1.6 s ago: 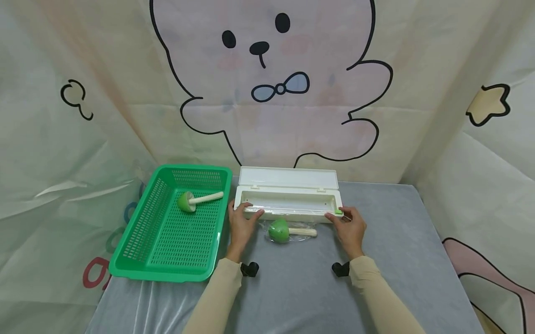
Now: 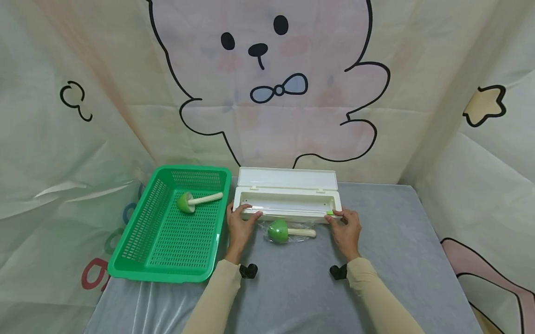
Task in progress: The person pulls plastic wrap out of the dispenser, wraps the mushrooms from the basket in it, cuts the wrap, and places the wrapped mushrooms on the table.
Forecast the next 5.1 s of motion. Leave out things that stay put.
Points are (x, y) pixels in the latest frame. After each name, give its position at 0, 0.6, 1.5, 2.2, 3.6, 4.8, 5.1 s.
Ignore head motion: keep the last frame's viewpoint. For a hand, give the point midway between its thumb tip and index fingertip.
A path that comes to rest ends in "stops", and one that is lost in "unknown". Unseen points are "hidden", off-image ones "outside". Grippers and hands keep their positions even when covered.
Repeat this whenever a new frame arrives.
left hand: (260, 211) (260, 210) (261, 210) (259, 205) (324, 211) stops

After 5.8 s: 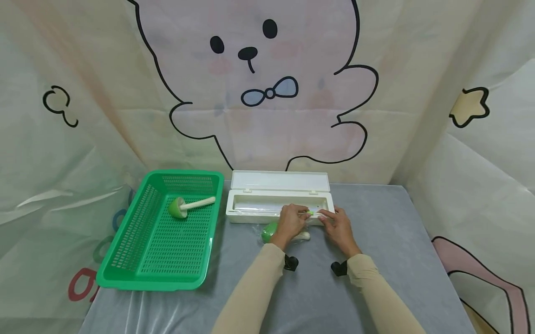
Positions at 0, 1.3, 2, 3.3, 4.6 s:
green cutter slider: (310, 213) (283, 212) (265, 211) (259, 211) (231, 210)
left hand: (315, 213) (287, 211) (269, 210) (248, 207) (232, 206)

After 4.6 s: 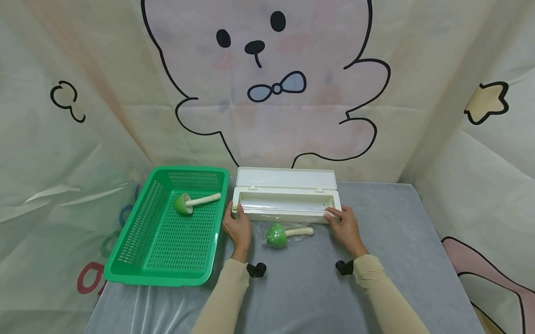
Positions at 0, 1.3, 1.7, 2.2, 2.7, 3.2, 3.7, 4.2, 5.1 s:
green-capped toy mushroom: (284, 235) (288, 237) (293, 240) (288, 243) (287, 245) (286, 246) (285, 243) (286, 238) (284, 237)
clear plastic wrap sheet: (291, 229) (294, 233) (299, 234) (297, 241) (297, 240) (294, 239) (292, 242) (293, 244) (289, 241)
left hand: (238, 204) (281, 234) (285, 229) (292, 236) (294, 237) (290, 234) (290, 233) (293, 231) (287, 229)
right hand: (329, 214) (312, 232) (305, 241) (302, 239) (299, 243) (297, 240) (298, 237) (302, 237) (297, 238)

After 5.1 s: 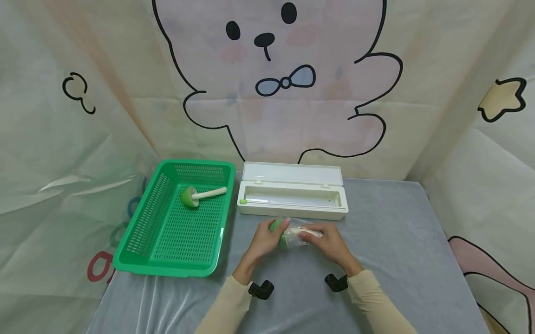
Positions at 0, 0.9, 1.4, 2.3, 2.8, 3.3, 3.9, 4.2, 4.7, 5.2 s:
green-capped toy mushroom: (289, 232) (288, 233) (297, 226) (325, 218) (364, 213) (387, 214) (395, 208) (398, 213) (396, 213) (391, 215)
clear plastic wrap sheet: (295, 237) (292, 238) (300, 228) (327, 221) (367, 217) (389, 217) (397, 212) (400, 216) (397, 216) (393, 218)
left hand: (292, 225) (293, 224) (250, 198) (228, 201) stops
right hand: (302, 234) (298, 238) (310, 232) (340, 228) (379, 224) (402, 224) (410, 215) (411, 222) (409, 223) (407, 222)

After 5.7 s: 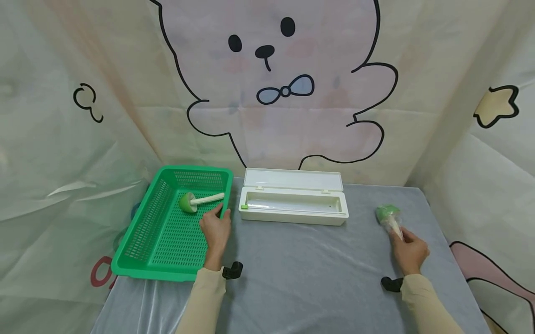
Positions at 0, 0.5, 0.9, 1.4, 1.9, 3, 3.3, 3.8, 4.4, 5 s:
green-capped toy mushroom: (390, 219) (401, 221) (400, 221) (398, 220) (403, 221) stops
clear plastic wrap sheet: (392, 223) (402, 224) (401, 224) (400, 223) (403, 227) stops
left hand: (228, 206) (228, 206) (228, 206) (228, 206) (240, 199) (265, 207) (266, 198) (265, 196) (263, 206) (256, 208)
right hand: (404, 229) (412, 232) (411, 230) (412, 225) (372, 220) (333, 212) (336, 206) (340, 203) (338, 219) (342, 213)

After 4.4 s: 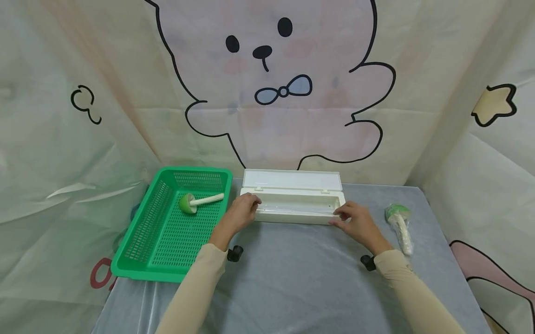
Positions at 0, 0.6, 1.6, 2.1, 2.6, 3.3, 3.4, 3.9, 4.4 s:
clear plastic wrap sheet: (295, 209) (293, 210) (295, 199) (295, 195) (296, 194) (297, 191) stops
left hand: (263, 207) (255, 208) (254, 188) (252, 184) (251, 181) (250, 176) (249, 175) (248, 171) (246, 170)
right hand: (337, 219) (341, 213) (347, 199) (349, 192) (353, 191) (360, 189) (362, 188) (367, 183) (370, 183)

